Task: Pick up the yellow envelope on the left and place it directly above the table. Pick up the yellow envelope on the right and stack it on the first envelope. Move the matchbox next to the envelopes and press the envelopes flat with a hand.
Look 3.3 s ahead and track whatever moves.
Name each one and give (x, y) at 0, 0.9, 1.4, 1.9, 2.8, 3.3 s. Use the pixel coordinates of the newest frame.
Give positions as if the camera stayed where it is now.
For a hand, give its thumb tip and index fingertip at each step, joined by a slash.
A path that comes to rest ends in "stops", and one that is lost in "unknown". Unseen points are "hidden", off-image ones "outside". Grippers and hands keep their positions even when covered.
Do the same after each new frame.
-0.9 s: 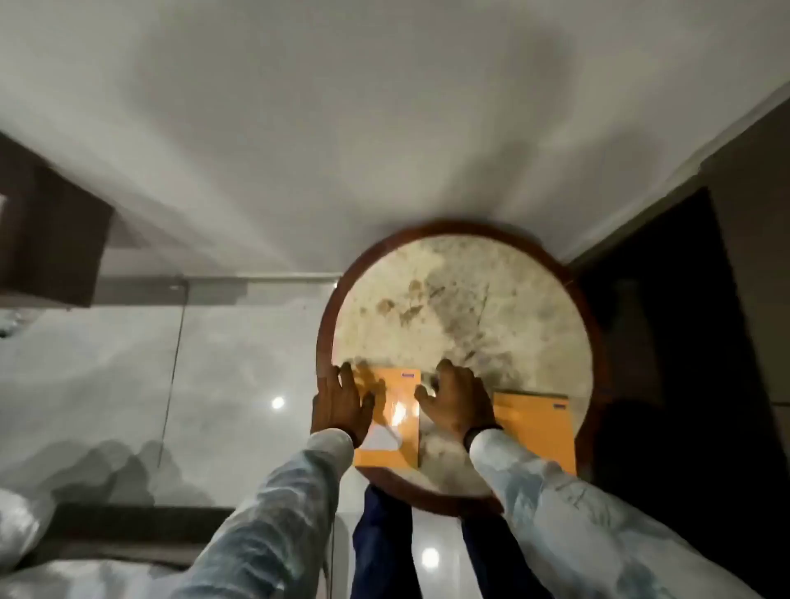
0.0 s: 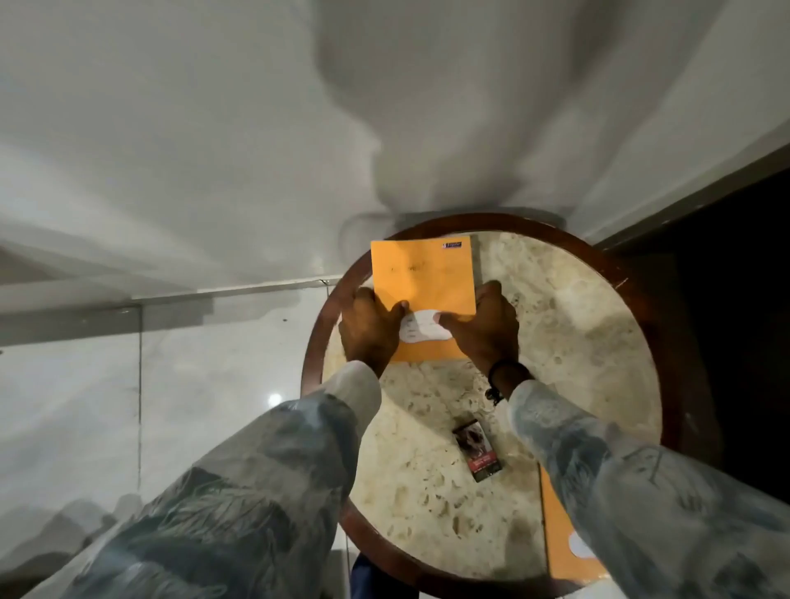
yellow envelope with white label: (573, 525) (624, 520) (503, 311) (441, 291) (441, 313) (441, 313)
left hand: (404, 298)/(379, 300) (582, 508)/(563, 510) (464, 311)/(445, 326) (419, 295)/(396, 287) (410, 319)/(398, 315) (468, 319)/(445, 277)
right hand: (435, 317)/(474, 303) (614, 518)/(651, 505) (508, 322)/(538, 313) (457, 304)/(485, 291) (461, 314)/(480, 307) (474, 427)/(489, 395)

